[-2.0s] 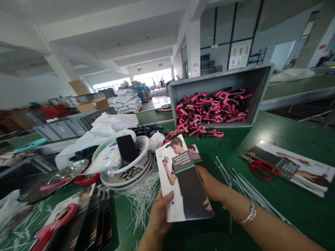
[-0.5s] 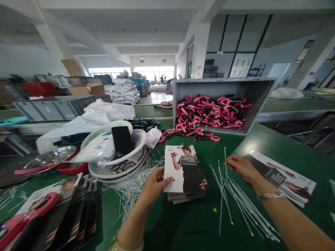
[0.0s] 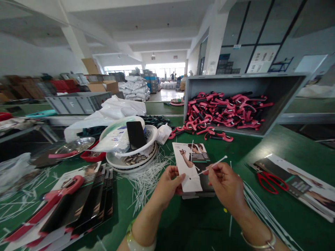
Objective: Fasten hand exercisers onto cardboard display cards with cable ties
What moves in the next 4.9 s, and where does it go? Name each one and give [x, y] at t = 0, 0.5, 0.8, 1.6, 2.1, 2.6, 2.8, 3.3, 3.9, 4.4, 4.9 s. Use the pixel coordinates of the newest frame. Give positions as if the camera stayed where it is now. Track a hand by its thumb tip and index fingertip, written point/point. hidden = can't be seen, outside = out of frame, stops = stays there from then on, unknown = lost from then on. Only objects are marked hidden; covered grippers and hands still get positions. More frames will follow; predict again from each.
printed cardboard display card: [193, 167] [193, 166] [191, 168] [198, 155] [195, 158] [183, 160] [180, 164] [196, 166] stops
white cable tie: [213, 165] [212, 167] [210, 171] [201, 165] [196, 163] [192, 161] [181, 175] [196, 178] stops
left hand: [187, 173]/[180, 172] [193, 175]/[194, 175] [202, 190]/[200, 182] [196, 158]/[200, 163] [210, 169]/[205, 172] [187, 165]/[180, 165] [189, 178]/[183, 173] [184, 174]/[181, 164] [185, 181]/[181, 164] [185, 184]/[181, 165] [188, 184]/[183, 165]
right hand: [207, 169]/[209, 170] [207, 170]/[208, 176] [207, 178]/[207, 180] [217, 173]/[211, 169] [217, 171]/[217, 180] [206, 181]/[199, 173] [200, 187]/[191, 181] [225, 146]/[223, 141] [208, 143]/[208, 140] [196, 137]/[197, 134] [216, 126]/[217, 127]

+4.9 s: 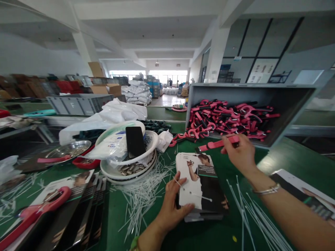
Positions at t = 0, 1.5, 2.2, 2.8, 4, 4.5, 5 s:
pink and black hand exerciser: [220, 144] [199, 182] [200, 182] [200, 182] [198, 185] [195, 182] [196, 183]
left hand: [192, 205]/[186, 180] [202, 165]/[203, 165] [199, 169]/[203, 171] [198, 169]/[203, 171] [199, 170]/[201, 171] [196, 175]/[194, 171] [198, 174]/[196, 173]
right hand: [223, 138]/[225, 138] [201, 173]/[200, 173] [200, 174]/[202, 180] [200, 174]/[201, 181] [197, 172]/[193, 168] [200, 184]/[198, 187] [202, 186]/[199, 191]

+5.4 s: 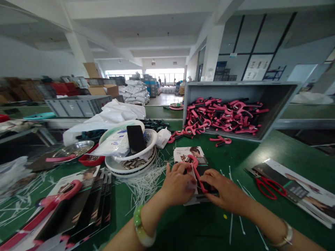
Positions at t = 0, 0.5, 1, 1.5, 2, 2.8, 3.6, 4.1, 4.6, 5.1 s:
pink and black hand exerciser: [194, 171] [193, 174] [192, 172] [187, 171] [188, 169] [188, 168] [187, 168] [188, 167] [188, 168] [193, 171]
white cable tie: hidden hidden [187, 175] [183, 176] [185, 175] [184, 175] [183, 173] [184, 175] [186, 173] [195, 174]
left hand: [192, 191]/[195, 185] [193, 200]/[191, 190] [188, 181]/[190, 182] [172, 177]/[170, 170] [178, 177]/[184, 176] [179, 176]/[185, 176] [180, 176]/[184, 172] [183, 177]/[185, 179] [183, 180]/[183, 174] [187, 180]/[183, 175]
right hand: [209, 194]/[198, 182] [206, 195]/[194, 186] [201, 194]/[196, 183] [188, 176]/[186, 180] [188, 175]/[186, 178] [186, 175]/[185, 180] [184, 176]/[185, 181] [186, 175]/[186, 178] [192, 169]/[189, 171] [195, 187]/[191, 193]

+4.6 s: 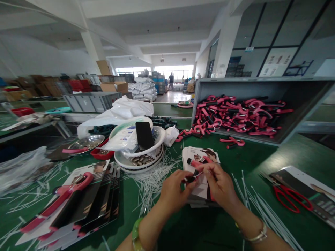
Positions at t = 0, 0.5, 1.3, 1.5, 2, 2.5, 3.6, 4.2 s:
printed cardboard display card: [202, 174] [207, 174] [209, 178] stops
pink and black hand exerciser: [200, 169] [206, 173] [208, 176] [210, 176] [213, 176] [214, 175] [208, 177] [211, 177]
red-handled scissors: [287, 194] [287, 194] [282, 191] [278, 191] [257, 181] [226, 182] [220, 182] [230, 193]
white cable tie: [198, 175] [207, 177] hidden hidden hidden [213, 174] hidden hidden
left hand: [194, 182]/[194, 176] [198, 182]/[193, 176] [196, 180]/[191, 179] [203, 178]/[201, 172] [207, 175]/[205, 181] [209, 174]/[207, 179] [198, 180]/[193, 179] [199, 181]/[194, 182]
right hand: [205, 171]/[201, 173] [207, 191]/[202, 197] [283, 188]/[283, 191] [289, 194]/[283, 196] [261, 189]/[255, 178] [234, 181]/[228, 175] [222, 202]/[219, 185] [236, 217]/[230, 200]

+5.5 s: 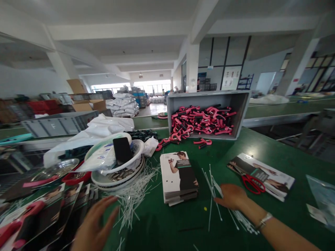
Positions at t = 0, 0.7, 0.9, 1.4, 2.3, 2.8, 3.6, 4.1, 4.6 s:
printed cardboard display card: [178, 172] [175, 170] [176, 171] [183, 177] [181, 173] [183, 178] [186, 179] [187, 182] [186, 185]
white cable tie: hidden [223, 180] [225, 176] [213, 170] [185, 173] hidden hidden hidden [182, 194]
right hand: [217, 197]/[222, 194] [220, 176]/[224, 183] [223, 168]/[224, 173] [209, 157]/[210, 161] [189, 172]/[189, 177] [185, 175]/[181, 174] [189, 182]/[190, 183] unknown

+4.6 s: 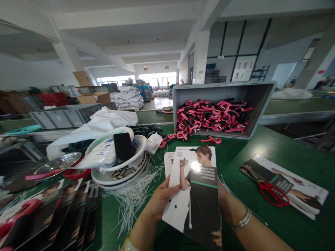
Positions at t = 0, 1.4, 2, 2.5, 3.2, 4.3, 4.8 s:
printed cardboard display card: [194, 193] [167, 194] [190, 182] [185, 181] [179, 176] stops
white cable tie: [190, 208] [173, 182] [189, 209] [185, 163] [181, 180] hidden hidden
white cable tie: hidden hidden hidden hidden hidden [212, 178] [189, 196]
left hand: [181, 187]/[183, 175] [169, 185]/[169, 184] [178, 183]/[179, 174] [178, 182]/[176, 171] [173, 176]/[169, 165] [174, 194]/[172, 173] [171, 189]/[169, 172]
right hand: [189, 164]/[184, 178] [175, 182]/[170, 186] [208, 167]/[203, 157] [190, 154]/[190, 152] [230, 194]/[228, 195] [208, 178]/[208, 179] [195, 197]/[203, 208]

